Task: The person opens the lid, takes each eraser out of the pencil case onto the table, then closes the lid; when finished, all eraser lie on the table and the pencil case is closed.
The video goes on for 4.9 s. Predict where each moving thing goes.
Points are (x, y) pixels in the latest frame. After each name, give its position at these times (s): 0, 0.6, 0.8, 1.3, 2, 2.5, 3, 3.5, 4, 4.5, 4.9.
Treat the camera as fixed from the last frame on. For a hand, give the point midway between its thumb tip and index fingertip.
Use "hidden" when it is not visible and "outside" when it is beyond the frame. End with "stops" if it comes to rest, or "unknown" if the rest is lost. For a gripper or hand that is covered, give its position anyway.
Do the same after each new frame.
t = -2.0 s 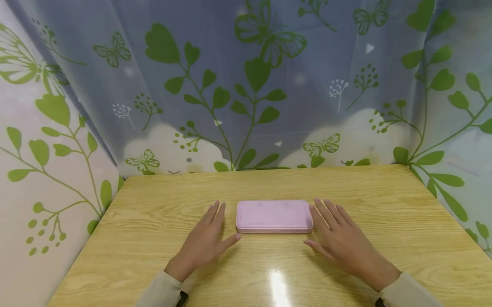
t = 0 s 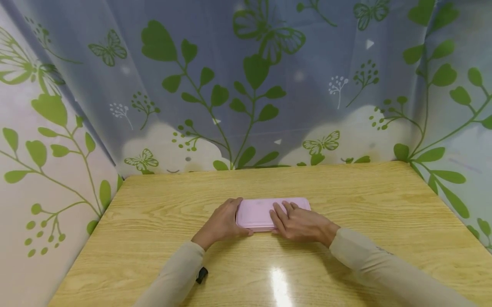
pink pencil case with hinged lid: (269, 214) (269, 214) (269, 213) (270, 211) (273, 206) (273, 200) (273, 197) stops
left hand: (248, 212) (247, 212) (248, 212) (243, 203) (241, 198) (241, 194) stops
right hand: (271, 218) (271, 217) (273, 215) (277, 210) (303, 198) (305, 184) (305, 185) (302, 198) (296, 205) stops

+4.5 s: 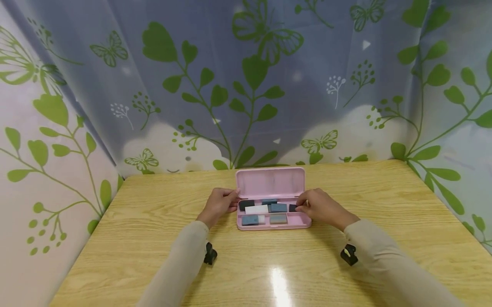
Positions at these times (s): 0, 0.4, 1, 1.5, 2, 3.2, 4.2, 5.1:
black eraser: (293, 208) (293, 207) (294, 208) (302, 203) (324, 202) (334, 208) stops
right hand: (295, 205) (294, 204) (293, 205) (298, 198) (318, 198) (323, 198) (286, 203) (281, 204)

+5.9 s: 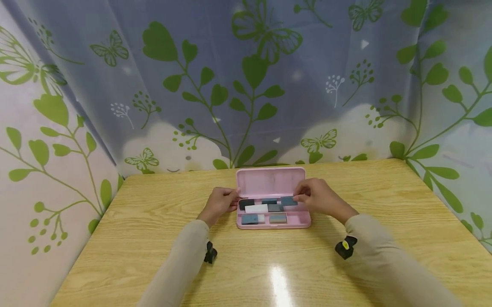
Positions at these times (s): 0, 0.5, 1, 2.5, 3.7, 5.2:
blue eraser: (288, 200) (316, 195) (343, 196) hidden (351, 200) (351, 200)
blue eraser: (269, 201) (269, 201) (269, 201) (269, 201) (269, 202) (310, 193)
right hand: (293, 197) (318, 192) (343, 194) (333, 195) (274, 199) (312, 191)

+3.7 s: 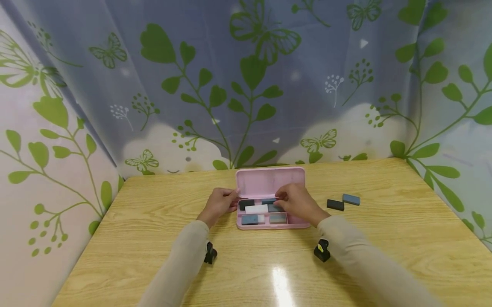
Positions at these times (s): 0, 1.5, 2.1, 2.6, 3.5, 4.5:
blue eraser: (269, 202) (310, 193) (329, 194) (328, 194) hidden (329, 193)
right hand: (274, 199) (313, 191) (330, 192) (330, 192) (310, 192) (279, 205)

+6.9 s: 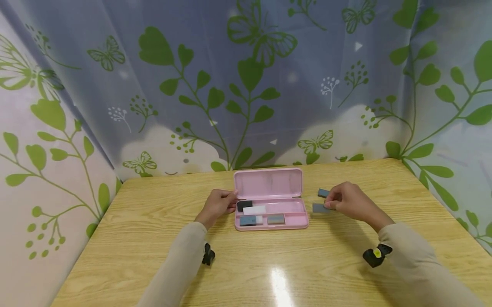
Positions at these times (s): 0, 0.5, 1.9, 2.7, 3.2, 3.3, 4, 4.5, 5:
gray eraser: (321, 208) (330, 217) hidden (332, 216) stops
long white eraser: (254, 210) (254, 210) (254, 210) (254, 211) (260, 207) (263, 206) (308, 195) (349, 205) (364, 214)
right hand: (321, 203) (331, 211) (278, 203) (262, 205) (268, 200) (272, 199) (315, 189) (353, 199) (369, 209)

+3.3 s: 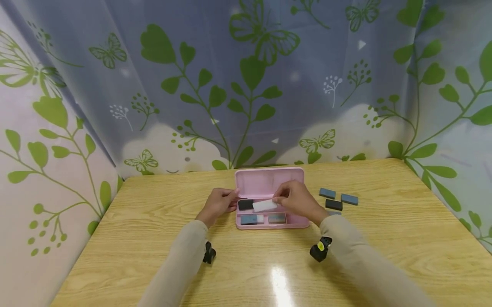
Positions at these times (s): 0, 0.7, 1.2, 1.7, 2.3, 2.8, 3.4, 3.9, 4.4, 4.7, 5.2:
long white eraser: (264, 206) (310, 194) (351, 205) (366, 214) stops
right hand: (273, 198) (316, 188) (354, 199) (370, 209) (365, 204) (316, 203) (268, 206) (253, 201) stops

